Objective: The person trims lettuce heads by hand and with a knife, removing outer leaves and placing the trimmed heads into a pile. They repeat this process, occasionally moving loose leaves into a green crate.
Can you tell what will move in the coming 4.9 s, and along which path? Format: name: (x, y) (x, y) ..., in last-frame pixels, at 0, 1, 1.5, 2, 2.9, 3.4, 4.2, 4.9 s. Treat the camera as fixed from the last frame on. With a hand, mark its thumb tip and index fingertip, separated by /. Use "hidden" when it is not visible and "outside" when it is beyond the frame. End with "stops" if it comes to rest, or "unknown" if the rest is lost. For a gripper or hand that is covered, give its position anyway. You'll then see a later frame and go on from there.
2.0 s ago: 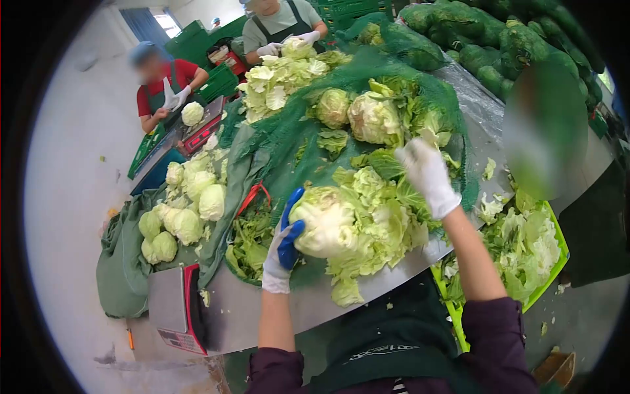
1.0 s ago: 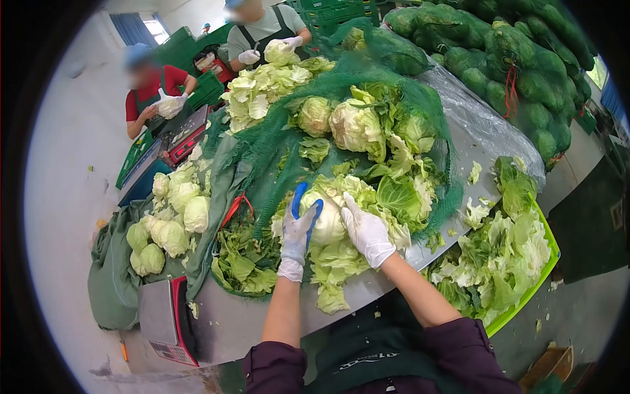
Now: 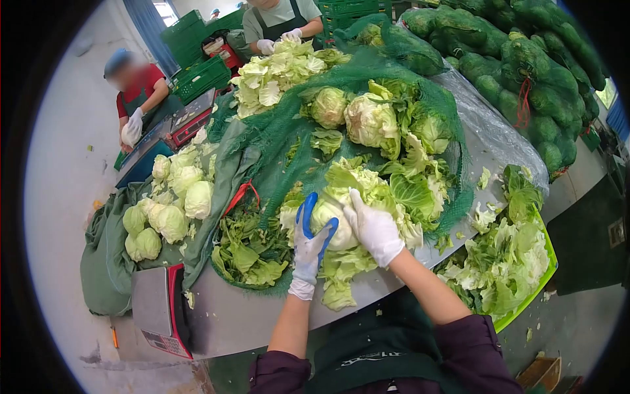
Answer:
pale green lettuce head: (334, 223) (335, 222) (335, 228) (320, 233) (353, 228) (336, 240) (353, 247) (350, 224)
curved knife: (338, 202) hidden hidden hidden (368, 206) (352, 200) (365, 207) (375, 212)
left hand: (334, 225)/(314, 198) (333, 232)/(311, 204) (331, 239)/(306, 210) (301, 230)/(287, 212) (352, 212)/(341, 194) (339, 255)/(312, 225) (366, 275)/(349, 242) (348, 247)/(337, 201)
right hand: (348, 212)/(354, 191) (352, 211)/(365, 193) (344, 201)/(360, 198) (350, 203)/(358, 197) (374, 215)/(381, 203) (354, 208)/(356, 202) (343, 199)/(354, 199) (371, 219)/(375, 207)

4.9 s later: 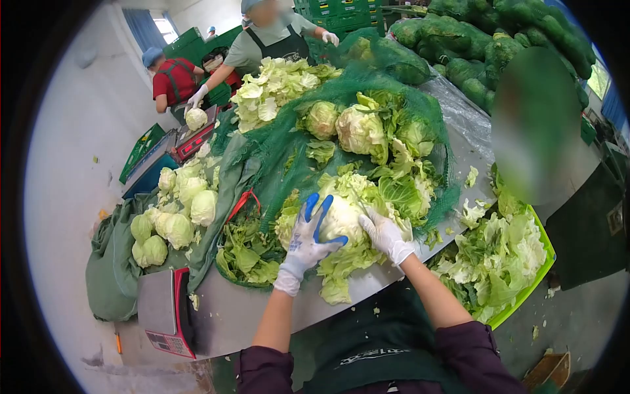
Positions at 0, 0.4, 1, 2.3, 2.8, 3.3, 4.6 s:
pale green lettuce head: (339, 220) (339, 220) (328, 239) (313, 221) (326, 232) (305, 241) (264, 217)
curved knife: (364, 212) (362, 204) (359, 191) (349, 201) hidden hidden (345, 203)
left hand: (338, 241)/(326, 200) (353, 237)/(333, 204) (329, 259)/(304, 235) (311, 225)/(300, 195) (342, 255)/(325, 213) (303, 252)/(294, 228) (235, 217)/(255, 201)
right hand: (360, 217)/(365, 208) (358, 221)/(373, 211) (357, 200)/(364, 209) (342, 216)/(350, 203) (321, 202)/(334, 200) (311, 205)/(318, 194) (330, 230)/(338, 222)

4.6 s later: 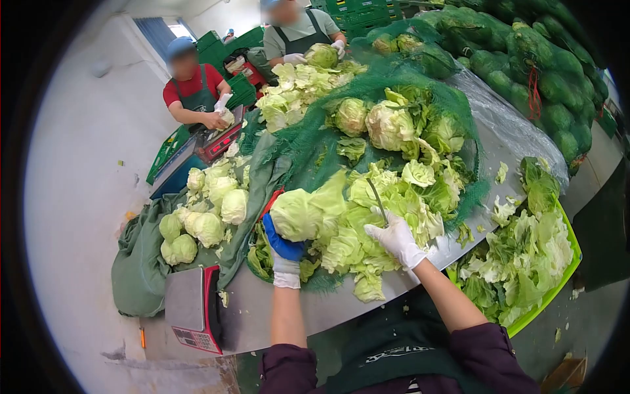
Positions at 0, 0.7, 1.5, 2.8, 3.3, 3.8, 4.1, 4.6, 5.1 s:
pale green lettuce head: (296, 216) (320, 217) (366, 211) (376, 223) (368, 220) (364, 229) (334, 220) (332, 222) (210, 214)
curved knife: (378, 201) (390, 205) (384, 193) hidden hidden (384, 194) (366, 193) (334, 191) (388, 187)
left hand: (267, 216)/(287, 200) (289, 231)/(309, 209) (367, 207)/(352, 183) (373, 220)/(358, 198) (373, 212)/(359, 196) (377, 242)/(352, 218) (324, 234)/(314, 215) (318, 235)/(310, 218) (193, 231)/(205, 214)
right hand: (363, 228)/(371, 220) (377, 227)/(382, 224) (393, 219)/(399, 193) (409, 201)/(417, 188) (385, 210)/(392, 214) (385, 207)/(394, 207) (386, 185)/(390, 183) (330, 220)/(342, 187) (387, 209)/(392, 193)

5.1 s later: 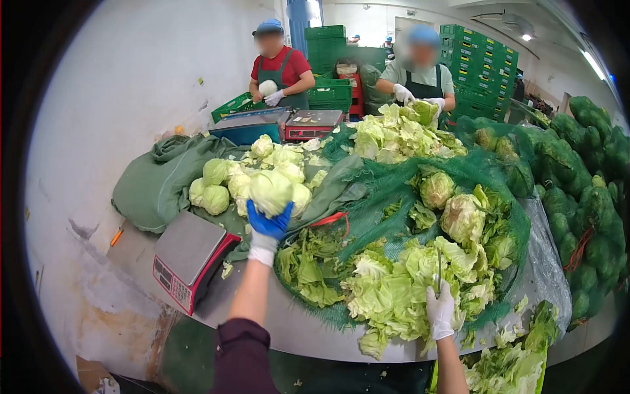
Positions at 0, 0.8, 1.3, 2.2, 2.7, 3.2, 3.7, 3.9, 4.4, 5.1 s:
pale green lettuce head: (271, 192) (256, 202) stops
curved knife: (439, 271) (521, 284) (493, 314) (495, 313) (505, 291) (524, 338) (521, 327) (529, 303) (474, 305) (475, 304)
leafy green lettuce head: (500, 249) (500, 249) (502, 255) (459, 287) (459, 287) (452, 288) (452, 287) (450, 281) (433, 308) (436, 305)
green mesh sack: (423, 222) (423, 222) (456, 246) (481, 256) (483, 254) (469, 288) (460, 273) stops
pile of loose lettuce leaves: (408, 291) (413, 287) (408, 259) (357, 248) stops
large whitish lettuce head: (463, 219) (463, 219) (468, 222) (454, 235) (443, 244) (446, 249) (445, 239) stops
left hand: (248, 198)/(267, 189) (433, 354)/(454, 342) (387, 285)/(391, 284) (469, 251)/(473, 231) (485, 319)/(468, 316) (462, 387)/(454, 381) (453, 386)/(455, 369) (486, 305)/(491, 281) (433, 332)/(445, 309) (429, 304)/(424, 275)
right hand: (428, 288)/(439, 278) (507, 287)/(516, 293) (486, 322)/(488, 323) (489, 322)/(495, 306) (511, 309)/(513, 299) (523, 353)/(523, 351) (518, 344)/(516, 343) (510, 322)/(500, 321) (459, 320)/(452, 326) (448, 327)/(451, 318)

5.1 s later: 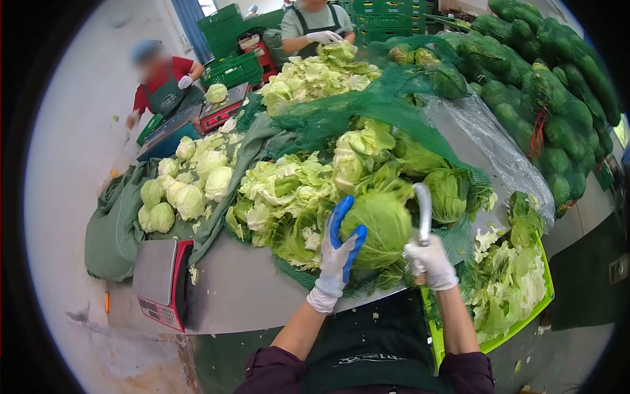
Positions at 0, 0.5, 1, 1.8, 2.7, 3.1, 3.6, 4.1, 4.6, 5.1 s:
curved knife: (424, 215) (333, 204) (380, 229) hidden hidden hidden (384, 203) (405, 213) stops
leafy green lettuce head: (375, 230) (329, 230) (348, 231) (351, 234) (367, 228) (363, 232) (359, 226) (375, 234) (336, 240) (331, 246)
left hand: (359, 231)/(347, 203) (339, 248)/(320, 212) (348, 234)/(336, 202) (363, 229)/(352, 197) (393, 228)/(378, 201) (379, 231)/(364, 203) (348, 213)/(344, 188) (382, 226)/(375, 206) (327, 251)/(315, 235) (318, 238)/(314, 218)
right hand: (402, 248)/(404, 238) (335, 238)/(345, 207) (383, 243)/(386, 227) (385, 249)/(385, 246) (389, 253)/(389, 251) (374, 249)/(373, 249) (388, 242)/(393, 209) (406, 234)/(406, 234) (345, 255)/(375, 235) (396, 230)/(401, 233)

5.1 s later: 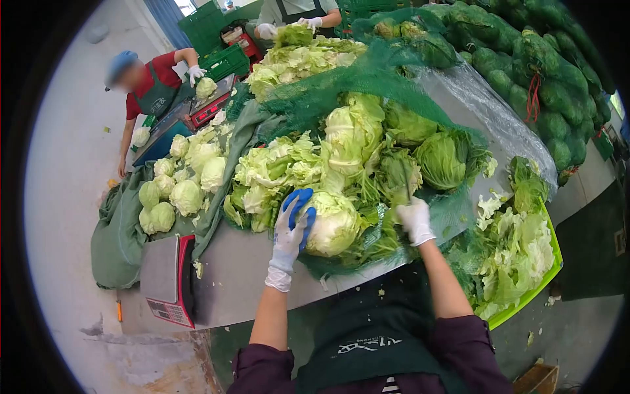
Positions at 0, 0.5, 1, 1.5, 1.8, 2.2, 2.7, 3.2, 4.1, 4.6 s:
curved knife: (407, 183) (379, 186) (362, 172) (384, 193) (378, 191) (370, 187) (391, 180) (386, 183) (414, 186) (374, 183)
leafy green lettuce head: (329, 223) (343, 224) (341, 215) (358, 210) (366, 208) (364, 213) (328, 216) (356, 218) (366, 217) (368, 215)
left hand: (312, 214)/(308, 195) (331, 212)/(324, 195) (320, 230)/(305, 217) (358, 208)/(344, 184) (371, 201)/(354, 179) (365, 207)/(352, 184) (308, 213)/(298, 199) (350, 206)/(341, 182) (360, 209)/(345, 185) (370, 195)/(353, 181)
right hand: (394, 201)/(400, 205) (369, 205)/(381, 202) (351, 209)/(355, 179) (382, 208)/(397, 193) (395, 194)/(399, 195) (381, 204)/(393, 188) (377, 195)/(386, 192) (371, 210)/(376, 199) (411, 197)/(417, 197) (386, 195)/(396, 187)

